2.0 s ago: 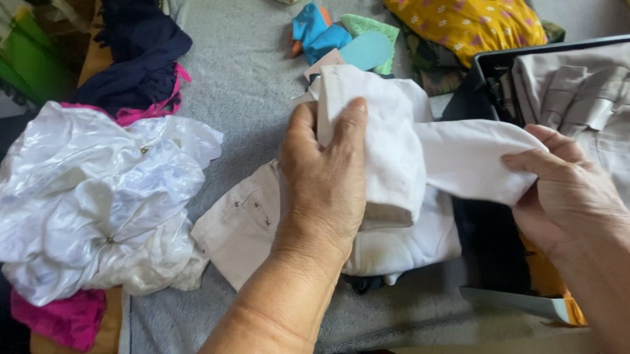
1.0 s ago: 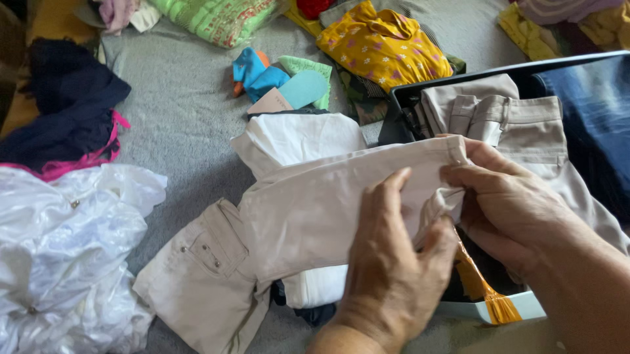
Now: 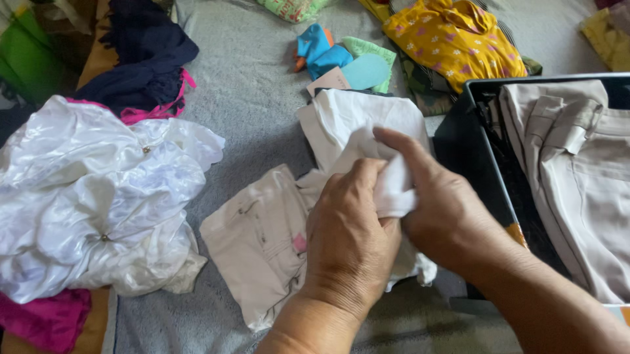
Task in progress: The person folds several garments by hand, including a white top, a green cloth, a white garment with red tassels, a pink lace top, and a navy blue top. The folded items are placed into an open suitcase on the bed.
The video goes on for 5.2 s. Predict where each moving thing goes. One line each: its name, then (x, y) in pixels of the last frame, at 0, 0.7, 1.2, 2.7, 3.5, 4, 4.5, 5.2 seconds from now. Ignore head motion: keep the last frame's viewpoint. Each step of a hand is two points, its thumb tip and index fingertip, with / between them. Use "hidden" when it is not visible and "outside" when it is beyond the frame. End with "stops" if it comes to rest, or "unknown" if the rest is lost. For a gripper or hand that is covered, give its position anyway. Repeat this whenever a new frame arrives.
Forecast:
off-white trousers: (290, 231) (309, 209) (323, 211) (314, 233) (254, 212) (253, 230) (301, 166) (356, 162)
left hand: (399, 187)/(382, 164) (300, 128)/(304, 140) (327, 133)/(311, 153) (164, 262)/(167, 241) (46, 255)/(41, 238) (37, 242)/(7, 210) (403, 106)/(367, 91) (279, 196)/(299, 219)
right hand: (398, 206)/(381, 139) (418, 184)/(436, 184) (356, 200)/(327, 221) (430, 136)/(421, 118) (523, 92)/(456, 79) (461, 123)/(453, 109) (409, 127)/(356, 120) (469, 127)/(411, 117)

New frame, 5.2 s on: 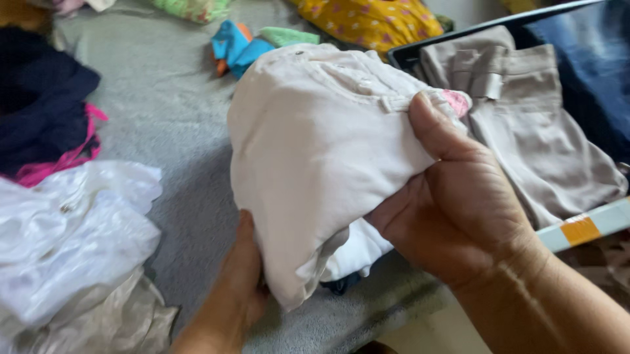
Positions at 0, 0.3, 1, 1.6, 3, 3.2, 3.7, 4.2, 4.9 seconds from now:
off-white trousers: (320, 157) (397, 158) outside outside outside outside outside hidden hidden
left hand: (247, 207)/(273, 225) (243, 182)/(267, 190) outside outside outside outside outside outside (624, 184)/(559, 145)
right hand: (421, 98)/(363, 99) (604, 94)/(505, 71) outside unknown

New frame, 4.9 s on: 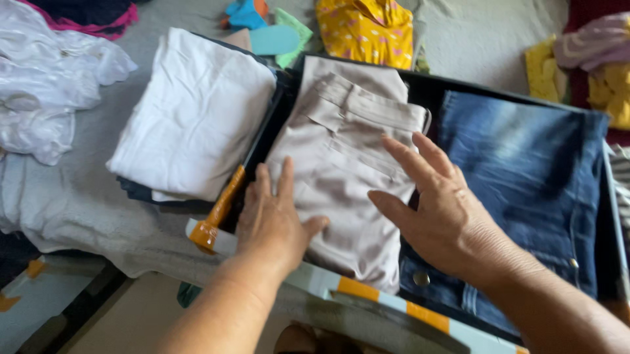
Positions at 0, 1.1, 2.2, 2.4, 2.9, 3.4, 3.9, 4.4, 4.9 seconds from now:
left hand: (325, 222)/(284, 154) (320, 184)/(310, 150) (301, 172)/(291, 124) (303, 167)/(288, 123) (205, 82)/(220, 72) (155, 60)/(171, 58) (183, 82)/(195, 78) (186, 80)/(197, 80) (204, 46)/(215, 54)
right hand: (371, 201)/(384, 135) (309, 123)/(332, 81) (312, 172)/(324, 125) (310, 157)/(319, 118) (228, 69)/(233, 49) (179, 90)/(203, 53) (185, 113)/(207, 74) (203, 96)/(216, 78) (279, 51)/(288, 45)

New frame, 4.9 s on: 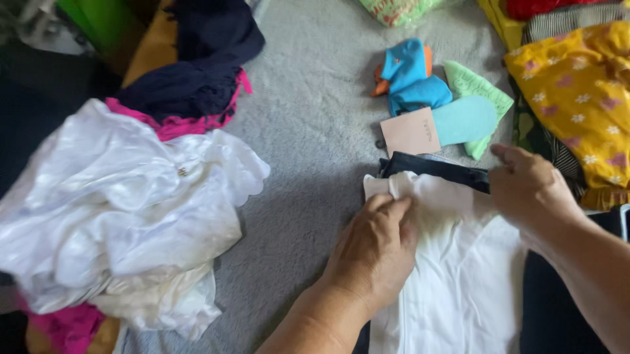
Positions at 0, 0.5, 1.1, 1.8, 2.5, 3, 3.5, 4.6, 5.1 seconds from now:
green bunny-print cloth: (479, 96) (479, 96) (511, 148) (412, 351) outside outside (244, 321) outside outside
white satin garment with red tassels: (128, 216) (128, 216) (128, 216) (128, 216) (128, 216) (128, 216) (120, 197) (213, 316) (194, 297)
left hand: (415, 215)/(410, 203) (412, 171)/(405, 187) (403, 184)/(384, 168) (387, 298)/(407, 308) (287, 330)/(318, 298) (269, 348)/(263, 299) (124, 228)/(142, 241) (205, 280)/(222, 275) (97, 275)/(107, 271)
right hand: (502, 169)/(500, 145) (482, 174)/(465, 165) (571, 126)/(556, 138) outside/(443, 300) outside/(394, 335) outside/(334, 339) (304, 336)/(329, 299) outside outside

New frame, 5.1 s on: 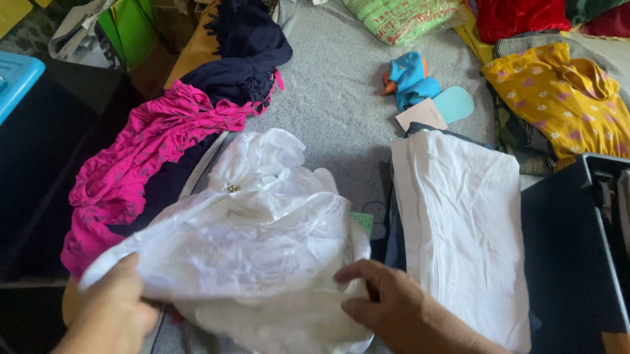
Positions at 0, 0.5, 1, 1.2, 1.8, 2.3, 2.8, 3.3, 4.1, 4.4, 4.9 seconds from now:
white satin garment with red tassels: (256, 246) (249, 249) (253, 242) (245, 242) (235, 249) (266, 232) (221, 253) (200, 251) (210, 262) (224, 254) (306, 232)
left hand: (136, 250)/(137, 254) (207, 232)/(189, 221) (190, 217)/(146, 198) (258, 255)/(227, 219) (298, 267)/(269, 247) (204, 148)/(224, 133) (128, 217)/(125, 213) (294, 251)/(283, 255) (336, 188)/(359, 232) (330, 137)/(338, 151) (114, 132)/(125, 128)
right hand: (347, 303)/(344, 285) (377, 299)/(361, 294) (369, 269)/(367, 260) (358, 280)/(359, 271) (361, 332)/(353, 311) (382, 313)/(374, 312) (337, 325)/(326, 319) (330, 335)/(317, 323) (358, 229)/(364, 234) (366, 211)/(367, 210) (504, 201)/(524, 177)

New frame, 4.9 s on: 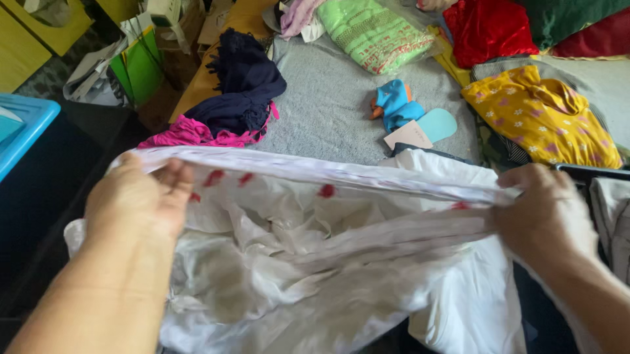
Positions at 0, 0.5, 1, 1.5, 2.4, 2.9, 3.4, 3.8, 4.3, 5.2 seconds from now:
white satin garment with red tassels: (305, 246) (309, 259) (349, 257) (406, 248) (383, 240) (386, 225) (383, 234) (404, 217) (382, 249) (359, 197)
left hand: (128, 159)/(137, 154) (91, 173)/(83, 181) (437, 265)/(408, 222) (292, 170)/(290, 182) (275, 150)/(299, 176) (277, 184)/(277, 190) (304, 186)/(330, 217) (286, 188)/(253, 162) (379, 218)/(368, 166) (264, 176)/(243, 179)
right hand: (492, 210)/(508, 187) (526, 220)/(522, 186) (454, 236)/(429, 200) (568, 175)/(561, 176) (472, 236)/(465, 232) (506, 160)/(520, 134) (442, 232)/(456, 180) (513, 150)/(513, 140) (425, 235)/(412, 238) (476, 122)/(492, 85)

